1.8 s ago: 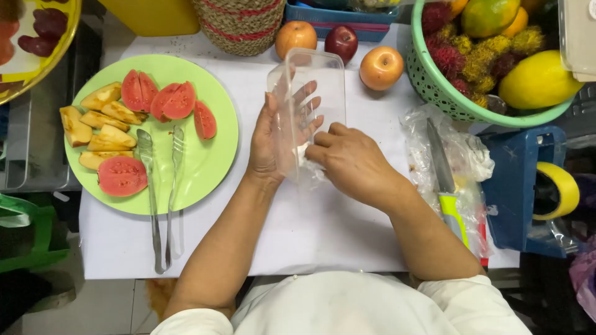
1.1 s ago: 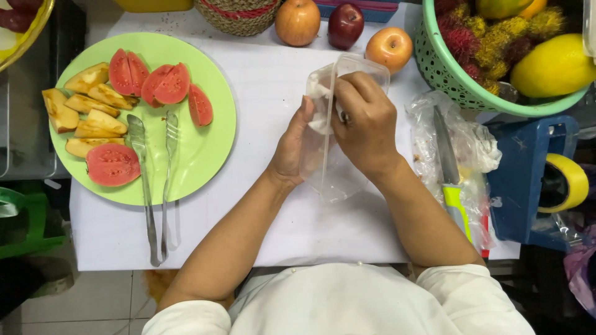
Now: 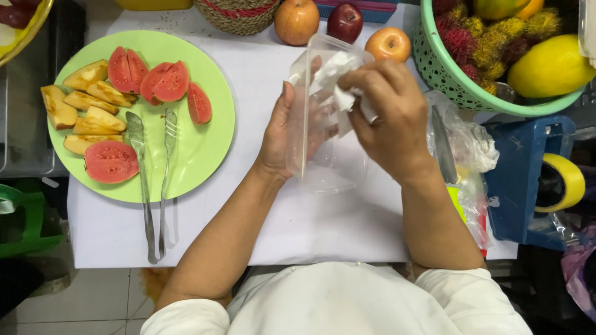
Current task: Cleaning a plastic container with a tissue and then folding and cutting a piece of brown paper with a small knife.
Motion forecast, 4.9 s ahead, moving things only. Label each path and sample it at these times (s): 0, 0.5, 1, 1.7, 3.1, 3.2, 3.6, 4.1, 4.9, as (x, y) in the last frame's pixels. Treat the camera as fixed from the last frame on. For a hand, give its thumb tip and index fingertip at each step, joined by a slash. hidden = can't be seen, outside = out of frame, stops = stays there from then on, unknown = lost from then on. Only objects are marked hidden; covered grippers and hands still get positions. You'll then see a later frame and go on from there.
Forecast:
clear plastic container: (328, 114) (334, 121) (330, 124) (323, 117) (318, 110) (316, 109) (328, 119) (331, 124) (307, 92)
white tissue: (335, 82) (353, 71) (328, 85) (334, 133) (312, 158) (316, 160) (328, 87) (310, 95) (315, 154)
left hand: (286, 82)/(320, 59) (300, 87)/(333, 70) (307, 91)/(328, 59) (287, 86)/(310, 53) (286, 83)/(304, 56) (281, 79)/(302, 54) (295, 97)/(311, 48) (297, 97)/(337, 83) (253, 67)/(289, 47)
right hand: (360, 94)/(346, 83) (378, 76)/(364, 76) (360, 88)/(353, 96) (332, 131)/(328, 121) (327, 161)/(314, 159) (328, 164)/(311, 156) (333, 99)/(330, 84) (325, 113)/(307, 89) (315, 161)/(298, 148)

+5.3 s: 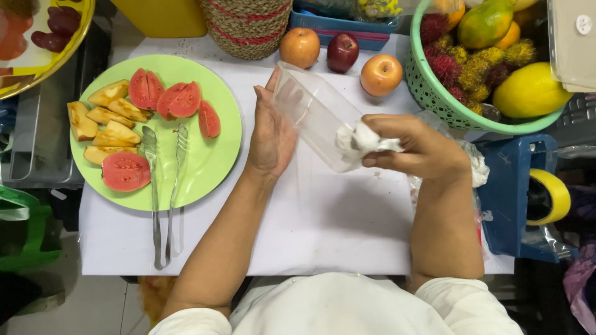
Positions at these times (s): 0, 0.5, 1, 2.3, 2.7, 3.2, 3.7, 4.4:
clear plastic container: (319, 116) (352, 106) (346, 106) (336, 90) (337, 103) (357, 113) (359, 112) (340, 101)
white tissue: (361, 141) (427, 59) (338, 79) (314, 85) (398, 40) (312, 86) (386, 58) (349, 71)
left hand: (254, 85)/(281, 63) (288, 94)/(301, 97) (298, 92)/(313, 93) (282, 88)/(302, 84) (285, 91)/(297, 79) (311, 109)/(329, 104) (321, 113)/(336, 92) (286, 95)/(295, 78)
right hand: (364, 161)/(357, 153) (416, 69)/(422, 37) (334, 97)/(342, 83) (317, 117)/(321, 84) (408, 63)/(401, 57) (327, 108)/(320, 95) (400, 82)/(396, 52) (358, 83)/(357, 80)

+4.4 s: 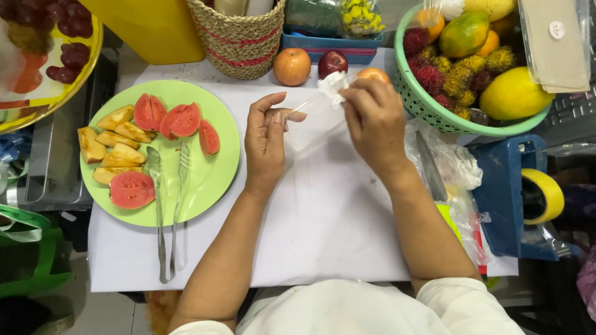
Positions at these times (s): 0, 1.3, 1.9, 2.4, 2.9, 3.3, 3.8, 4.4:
clear plastic container: (326, 116) (338, 102) (338, 92) (329, 83) (331, 96) (308, 94) (310, 92) (324, 106)
white tissue: (334, 88) (375, 77) (313, 115) (367, 94) (369, 72) (334, 88) (311, 99) (338, 82)
left hand: (276, 114)/(284, 97) (296, 121)/(309, 106) (294, 122)/(311, 101) (288, 124)/(299, 107) (286, 134)/(301, 113) (298, 128)/(305, 100) (294, 126)/(311, 134) (291, 125)/(309, 137)
right hand: (344, 99)/(342, 95) (383, 81)/(388, 59) (313, 134)/(307, 125) (372, 99)/(373, 92) (375, 81)/(374, 72) (337, 104)/(334, 94) (324, 118)/(314, 111) (343, 103)/(337, 97)

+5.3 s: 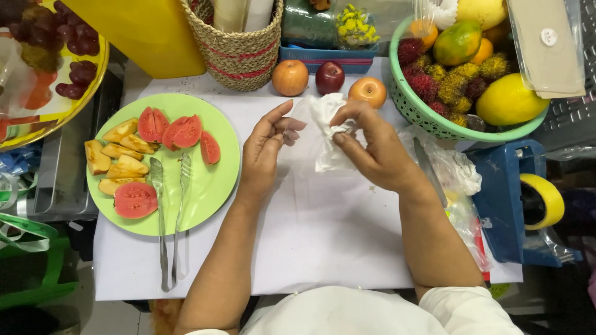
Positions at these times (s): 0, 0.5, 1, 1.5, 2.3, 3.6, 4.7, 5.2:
clear plastic container: (324, 133) (328, 144) (325, 150) (314, 142) (304, 125) (300, 126) (313, 146) (313, 144)
white tissue: (331, 126) (297, 140) (351, 129) (365, 102) (344, 110) (325, 128) (353, 142) (312, 163)
left hand: (279, 138)/(289, 105) (273, 134)/(289, 123) (273, 130)/(286, 123) (250, 123)/(260, 114) (251, 125)/(260, 122) (250, 128)/(256, 122) (238, 118)/(260, 117) (254, 116)/(263, 103)
right hand: (338, 137)/(333, 122) (307, 151)/(300, 142) (356, 132)/(357, 125) (370, 109)/(370, 100) (351, 108)/(351, 93) (328, 126)/(326, 117) (357, 164)/(354, 156) (319, 192)/(317, 186)

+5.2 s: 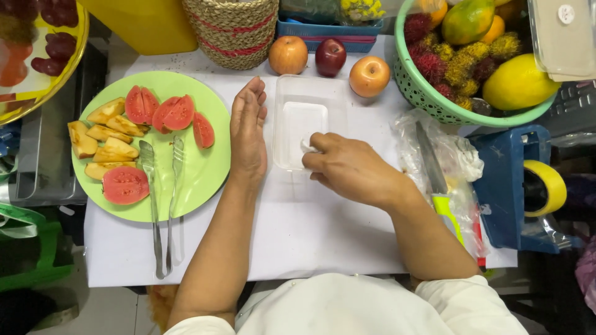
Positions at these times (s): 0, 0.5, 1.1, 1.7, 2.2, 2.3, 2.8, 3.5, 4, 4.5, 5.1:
clear plastic container: (310, 126) (307, 133) (308, 138) stops
white tissue: (309, 145) (341, 144) (396, 141) (483, 160) (470, 147) (462, 144) (474, 162) (474, 162) (447, 144) (449, 162) (450, 152)
knife with green and gray handle: (438, 188) (438, 188) (438, 188) (438, 188) (438, 188) (438, 188) (443, 188) (431, 198) stops
crumpled clear plastic bag: (436, 177) (436, 177) (436, 177) (436, 177) (436, 177) (436, 177) (433, 177) (415, 186) stops
left hand: (248, 94)/(257, 80) (279, 116)/(274, 86) (280, 108)/(274, 88) (279, 108)/(273, 91) (278, 109)/(274, 93) stops
right hand: (316, 176)/(314, 169) (304, 170)/(298, 143) (410, 138)/(394, 122) (501, 161)/(494, 142) (452, 162)/(455, 157) (453, 161)/(457, 145) (436, 206)/(449, 176) (425, 215)/(438, 191) (464, 167)/(451, 133) (464, 179)/(455, 159) (457, 164)/(463, 147)

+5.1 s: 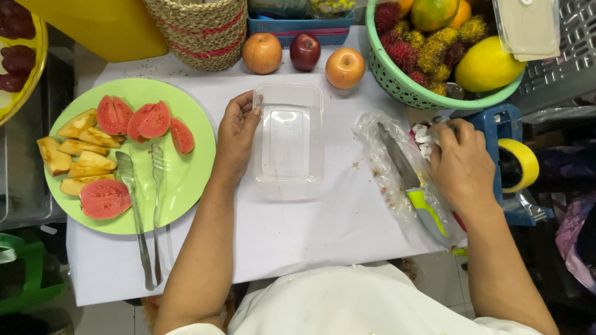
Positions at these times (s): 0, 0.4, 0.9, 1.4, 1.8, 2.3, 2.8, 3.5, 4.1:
white tissue: (426, 138) (444, 144) stops
knife with green and gray handle: (413, 183) (409, 181) (417, 170) stops
crumpled clear plastic bag: (397, 173) (391, 172) (401, 163) stops
clear plastic lid with round sticker: (526, 22) (526, 22) (526, 22) (526, 22) outside outside (565, 16) (464, 28) outside
left hand: (255, 109)/(254, 93) (255, 109)/(254, 93) (256, 108)/(254, 93) (247, 105)/(243, 91) (245, 104)/(239, 87) stops
right hand: (435, 148)/(439, 132) (402, 197)/(413, 177) (413, 185)/(422, 169) (420, 157)/(430, 141) (490, 51)/(524, 32) (531, 22)/(536, 10) (570, 33)/(562, 41) (454, 81)/(454, 75) (557, 34)/(556, 36)

